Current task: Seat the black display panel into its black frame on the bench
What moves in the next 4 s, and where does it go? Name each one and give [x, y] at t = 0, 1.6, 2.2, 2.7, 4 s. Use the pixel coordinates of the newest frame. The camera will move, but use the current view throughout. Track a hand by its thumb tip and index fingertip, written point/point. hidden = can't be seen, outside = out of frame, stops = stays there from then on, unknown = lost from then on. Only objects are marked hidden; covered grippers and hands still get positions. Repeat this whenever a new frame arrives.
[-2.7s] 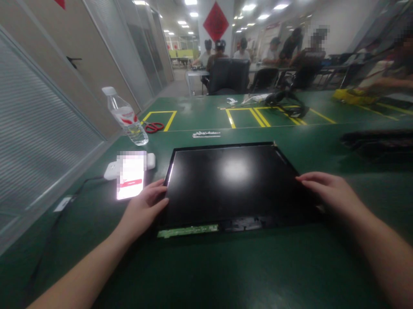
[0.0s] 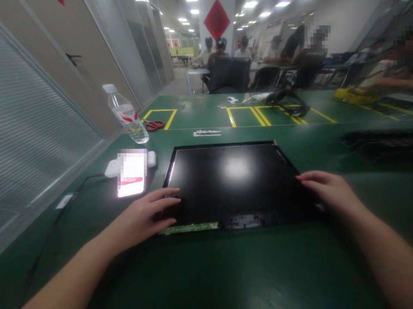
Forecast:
left hand: [172, 220]/[181, 203] [163, 192]/[165, 177] [168, 195]/[169, 184] [166, 194]/[172, 183] [162, 186]/[158, 176]

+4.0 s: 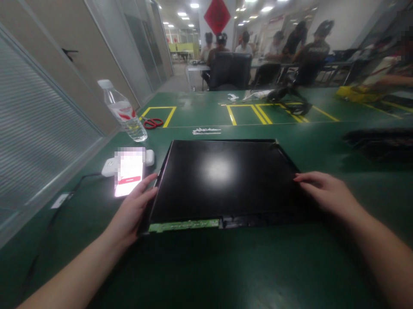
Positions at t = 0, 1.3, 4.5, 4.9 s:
black display panel: [228, 173] [228, 175] [354, 157] [350, 155]
left hand: [161, 185]/[157, 175] [166, 191]/[169, 182] [181, 234]/[187, 196] [180, 233]/[186, 195]
right hand: [300, 183]/[295, 182] [299, 183]/[294, 182] [384, 170]/[394, 172] [371, 173]/[380, 171]

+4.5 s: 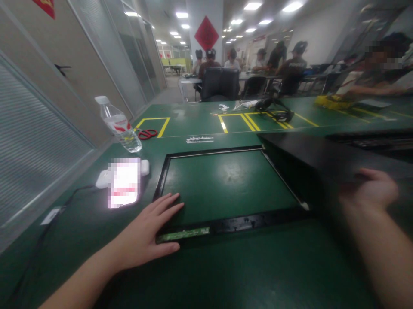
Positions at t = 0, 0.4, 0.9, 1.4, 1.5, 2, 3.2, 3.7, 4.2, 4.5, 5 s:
black display panel: [332, 159] [329, 156] [317, 156] [316, 155] [317, 155] [316, 155] [311, 151] [252, 175] [237, 186] [222, 178] [215, 179]
right hand: [357, 169]/[366, 170] [348, 172]/[355, 170] [335, 175]/[344, 172] [332, 175]/[341, 172] [332, 176]/[341, 173] [332, 176]/[341, 171] [346, 167]/[350, 163] [334, 181]/[341, 177] [302, 189]/[301, 178] [300, 178]/[289, 173] [293, 179]/[291, 171]

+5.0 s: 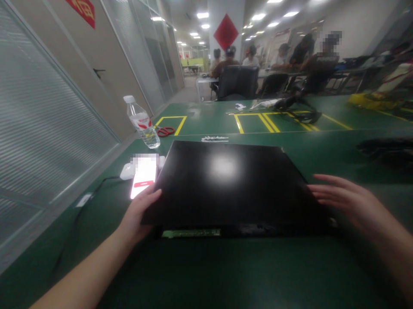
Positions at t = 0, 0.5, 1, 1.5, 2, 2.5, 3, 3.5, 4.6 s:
black display panel: [229, 179] [225, 179] [215, 180] [226, 184] [230, 185] [231, 186] [231, 184] [231, 185] [235, 183]
left hand: [166, 190]/[172, 180] [160, 190]/[165, 180] [151, 185]/[153, 175] [170, 192]/[172, 181] [175, 196]/[176, 186] [177, 192]/[179, 187] [177, 189]/[179, 181] [173, 187]/[179, 178] [178, 192]/[185, 181]
right hand: [318, 187]/[315, 178] [318, 185]/[312, 176] [320, 183]/[309, 175] [319, 180]/[310, 178] [317, 181]/[309, 179] [314, 182]/[306, 181] [311, 183]/[302, 183] [310, 181]/[299, 183] [314, 180]/[304, 183]

